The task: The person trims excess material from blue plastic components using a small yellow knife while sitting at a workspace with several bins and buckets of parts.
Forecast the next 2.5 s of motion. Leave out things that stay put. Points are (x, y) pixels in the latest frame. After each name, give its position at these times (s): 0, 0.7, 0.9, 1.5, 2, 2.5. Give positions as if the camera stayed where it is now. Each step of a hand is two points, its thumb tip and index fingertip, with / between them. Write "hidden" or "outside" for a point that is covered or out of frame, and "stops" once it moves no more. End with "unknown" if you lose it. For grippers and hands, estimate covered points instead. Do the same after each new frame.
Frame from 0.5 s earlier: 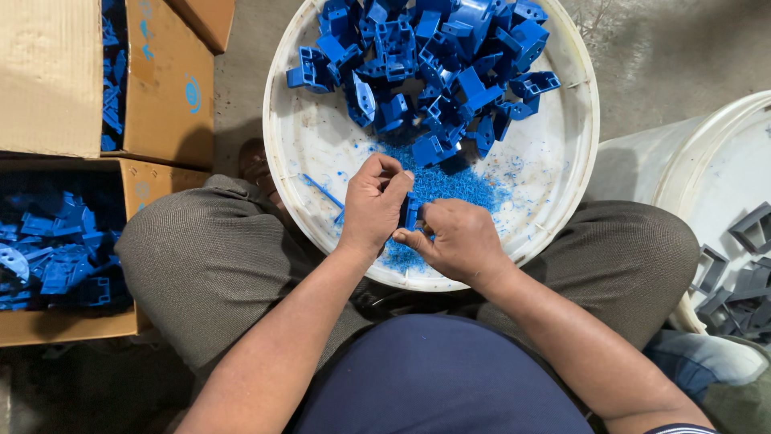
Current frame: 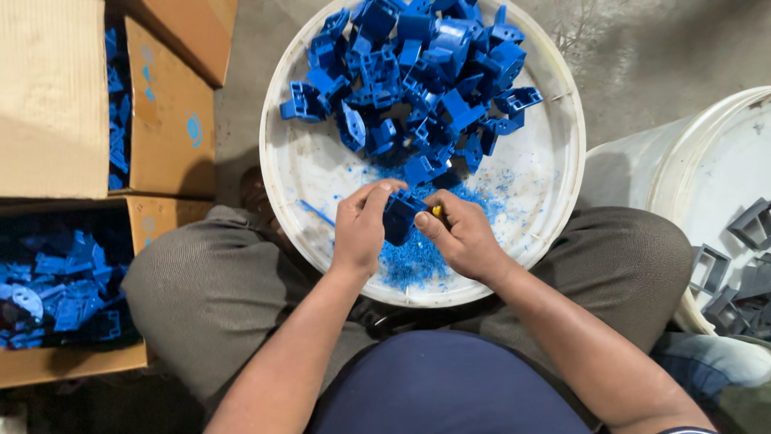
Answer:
small yellow knife: (436, 211) (428, 210) (427, 210) (422, 214) (423, 223) (425, 215)
left hand: (385, 189)/(400, 194) (390, 186)/(399, 207) (388, 189)/(403, 204) (393, 187)/(406, 204) (397, 192)/(396, 219) (396, 212)/(398, 209)
right hand: (414, 219)/(423, 214) (398, 254)/(431, 215) (396, 257)/(431, 213) (392, 258)/(429, 223) (402, 237)/(425, 241) (398, 236)/(424, 225)

